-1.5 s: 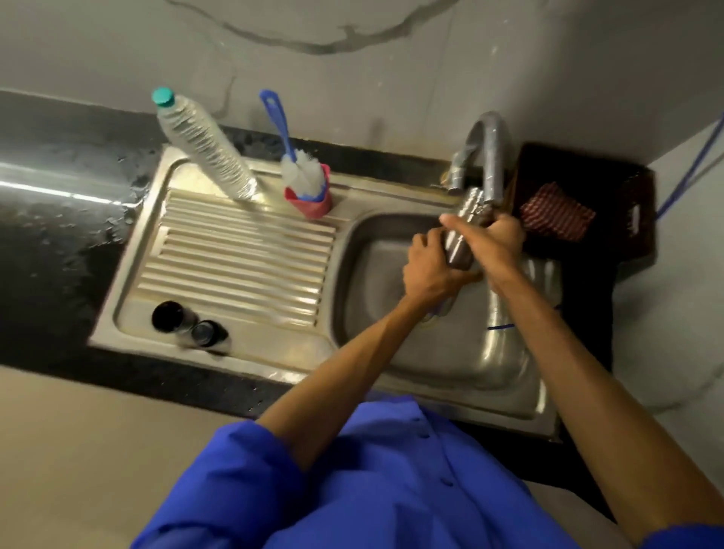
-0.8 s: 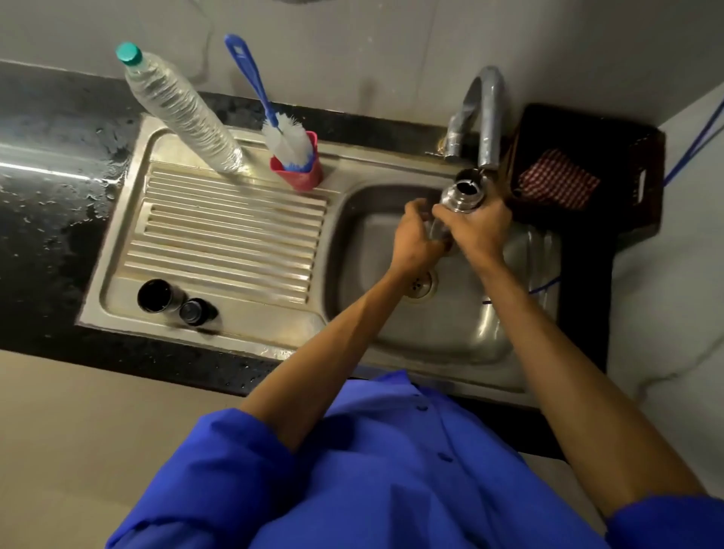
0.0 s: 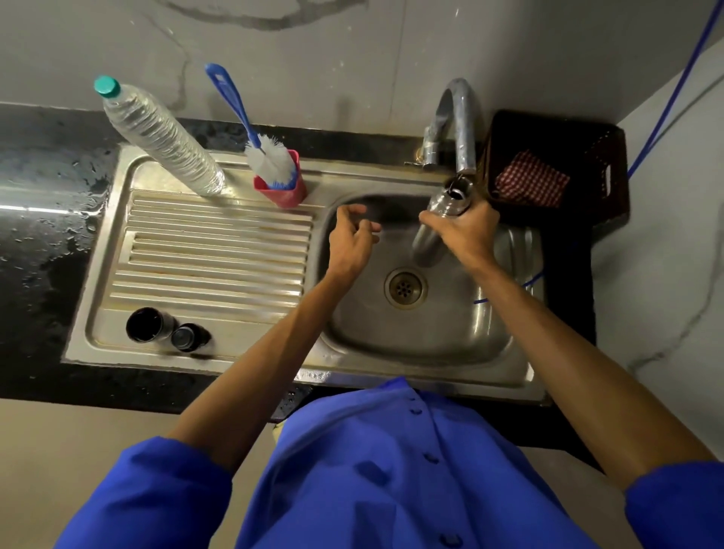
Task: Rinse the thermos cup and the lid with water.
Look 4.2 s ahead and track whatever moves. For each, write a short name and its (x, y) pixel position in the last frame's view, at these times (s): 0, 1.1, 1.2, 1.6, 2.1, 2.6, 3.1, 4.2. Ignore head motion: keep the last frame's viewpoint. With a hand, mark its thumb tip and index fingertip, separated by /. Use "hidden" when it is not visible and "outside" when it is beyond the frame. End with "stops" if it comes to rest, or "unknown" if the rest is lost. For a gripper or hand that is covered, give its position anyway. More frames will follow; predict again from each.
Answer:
stainless steel thermos bottle: (440, 220) (525, 237) (530, 225) (499, 244) (424, 253) (428, 241) (437, 237) (447, 212)
left hand: (361, 222)/(362, 211) (351, 231)/(357, 227) (350, 234)/(356, 230) (419, 293)/(405, 271) (441, 278)/(410, 234) (448, 264)/(414, 244) (443, 265)/(430, 239) (378, 240)/(375, 234)
right hand: (422, 217)/(443, 197) (473, 254)/(473, 226) (490, 244)/(482, 221) (440, 256)/(456, 233) (423, 222)/(425, 230) (419, 202)/(434, 212) (414, 209)/(432, 202) (428, 210)/(451, 191)

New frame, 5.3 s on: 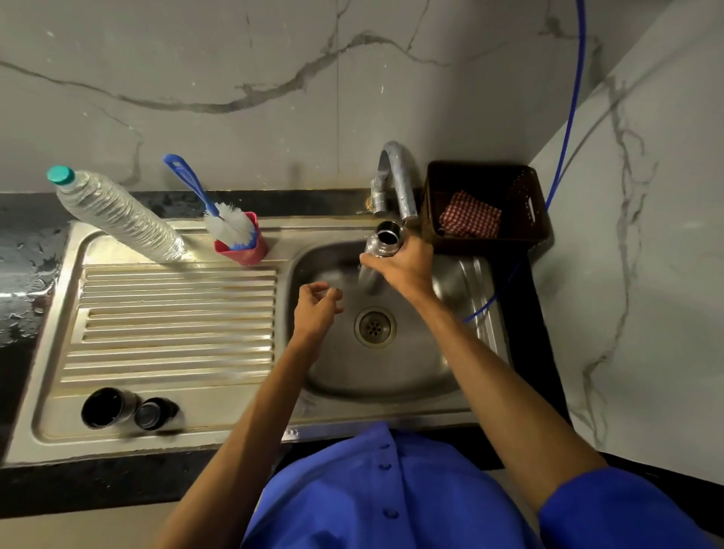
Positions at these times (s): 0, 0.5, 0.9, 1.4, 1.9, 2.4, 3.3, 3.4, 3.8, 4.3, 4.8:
stainless steel thermos bottle: (379, 255) (380, 265) (356, 294) (352, 243) (183, 280) outside outside outside outside stops
black thermos stopper lid: (154, 413) (154, 413) (154, 413) (154, 413) (154, 413) (162, 407) (177, 396) (180, 391) (217, 365) (362, 303) (395, 243)
left hand: (334, 290)/(325, 285) (359, 294)/(343, 287) (356, 326)/(343, 277) (375, 274)/(388, 152) (146, 313)/(123, 190) outside outside outside outside (288, 368)/(272, 338) (361, 294)/(345, 272)
right hand: (367, 256)/(385, 242) (362, 256)/(382, 243) (393, 274)/(379, 288) (402, 275)/(393, 303) (257, 348)/(263, 347) (58, 460)/(88, 399) (148, 418)/(168, 394) (152, 415)/(171, 388) (191, 392)/(198, 364) (352, 300)/(358, 311) (390, 234)/(391, 233)

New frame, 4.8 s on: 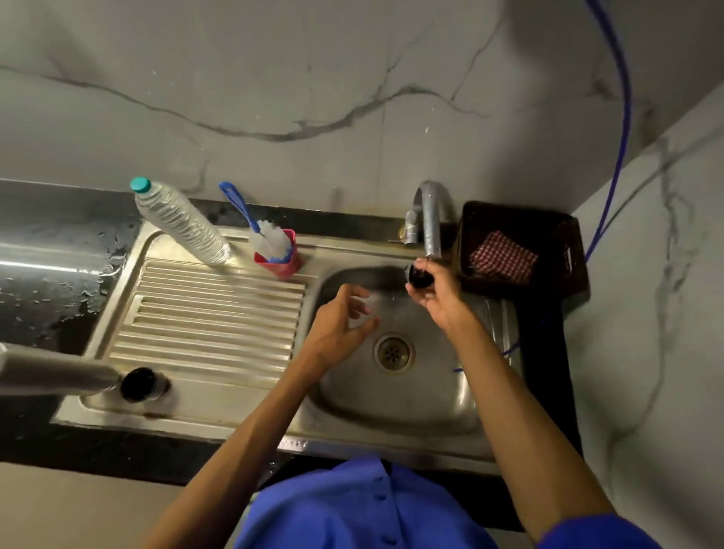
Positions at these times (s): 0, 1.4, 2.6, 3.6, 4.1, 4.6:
black thermos stopper lid: (420, 275) (423, 280) (421, 271) (427, 271) (396, 367) (205, 392)
left hand: (376, 321)/(365, 298) (357, 325)/(349, 310) (353, 326)/(344, 312) (319, 332)/(314, 323) (262, 368)/(259, 361) (159, 419)/(148, 371)
right hand: (415, 266)/(417, 265) (420, 272)/(417, 272) (421, 257)/(415, 265) (416, 259)/(416, 267) (387, 377)/(406, 369) (196, 413)/(209, 378)

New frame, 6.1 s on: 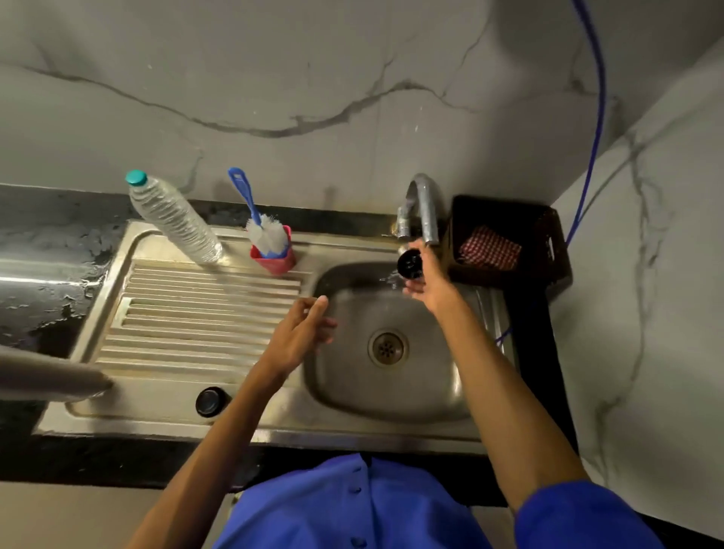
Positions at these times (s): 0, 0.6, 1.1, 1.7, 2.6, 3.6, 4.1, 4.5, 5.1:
steel thermos cup with black interior: (412, 265) (419, 258) (428, 260) (423, 258) (429, 271) (291, 341) (144, 410) (166, 390) (169, 396)
left hand: (323, 298)/(325, 309) (342, 285)/(322, 282) (341, 280)/(335, 288) (328, 284)/(325, 293) (319, 295)/(320, 305) (178, 375)/(199, 379) (19, 445)/(55, 441) (102, 394)/(126, 403) (390, 292)/(390, 277)
right hand: (402, 249)/(405, 262) (432, 247)/(407, 260) (435, 249)/(407, 265) (402, 272)/(429, 248) (423, 258)/(425, 257) (276, 367)/(287, 331) (134, 424)/(123, 400) (149, 421)/(149, 376) (482, 273)/(481, 275)

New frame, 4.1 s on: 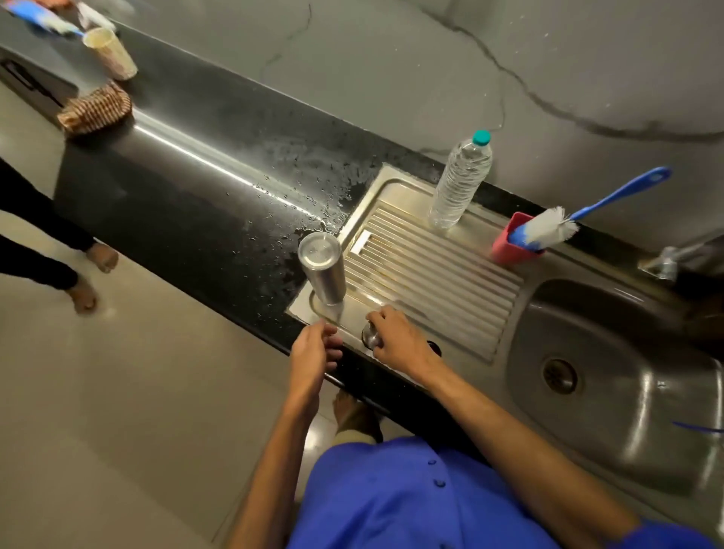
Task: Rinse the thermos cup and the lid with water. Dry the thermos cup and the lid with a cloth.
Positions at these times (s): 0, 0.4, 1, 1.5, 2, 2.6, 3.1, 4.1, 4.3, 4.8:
stainless steel thermos bottle: (324, 267) (324, 267) (324, 267) (324, 267) (324, 267) (324, 267) (324, 267) (475, 267) (579, 306) (713, 339)
steel thermos cup with black interior: (374, 335) (397, 327) stops
red and white checkered cloth: outside outside outside outside outside outside (551, 341) (638, 297) (704, 294) outside
chrome tap handle: (664, 265) (664, 265) (664, 265) (650, 270) (665, 272) (668, 264) (668, 264) (668, 264) (668, 264) hidden
left hand: (323, 325)/(338, 333) (390, 314)/(400, 329) (669, 337)/(666, 321) (656, 290)/(642, 270) (681, 309)/(678, 276) (601, 325)/(605, 317) (403, 342)/(398, 333) (510, 302)/(498, 256) (678, 347)/(654, 288) outside
right hand: (375, 344)/(368, 320) (389, 348)/(396, 310) outside outside outside outside (575, 349)/(555, 334) (646, 312)/(654, 286) outside outside

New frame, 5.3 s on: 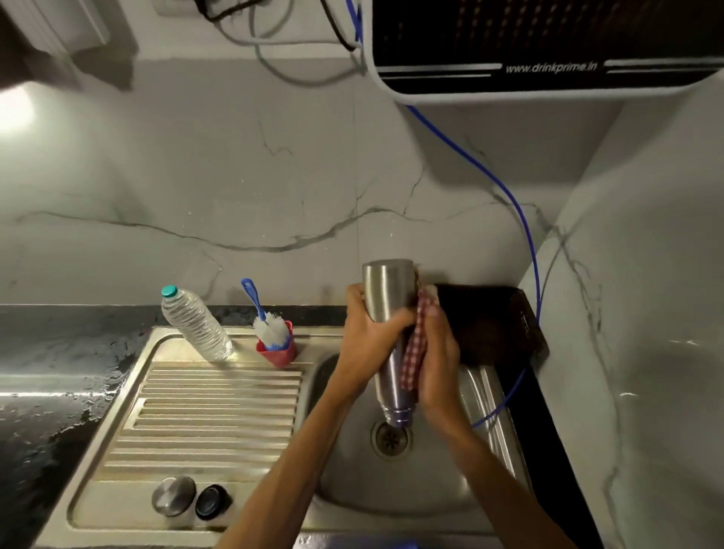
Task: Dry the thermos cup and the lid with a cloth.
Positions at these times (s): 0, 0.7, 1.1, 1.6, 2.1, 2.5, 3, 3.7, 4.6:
stainless steel thermos bottle: (391, 340) (347, 306) (396, 354) (367, 305) (370, 317) (387, 317) (375, 314) (394, 312) (394, 364)
red and white checkered cloth: (417, 340) (375, 357) (406, 320) (382, 346) (391, 287) (396, 266) (389, 320) (405, 296) (394, 310)
left hand: (420, 321)/(382, 291) (319, 264)/(345, 278) (405, 329)/(398, 321) (374, 270)/(368, 291) (358, 284)/(389, 292) (389, 282)/(407, 286) (380, 274)/(384, 292) (390, 272)/(387, 271) (374, 315)/(410, 319)
right hand: (425, 310)/(415, 296) (375, 341)/(378, 310) (411, 291)/(404, 292) (369, 343)/(397, 308) (376, 298)/(399, 269) (389, 278)/(413, 233) (388, 317)/(402, 277) (408, 300)/(422, 260) (387, 319)/(405, 276)

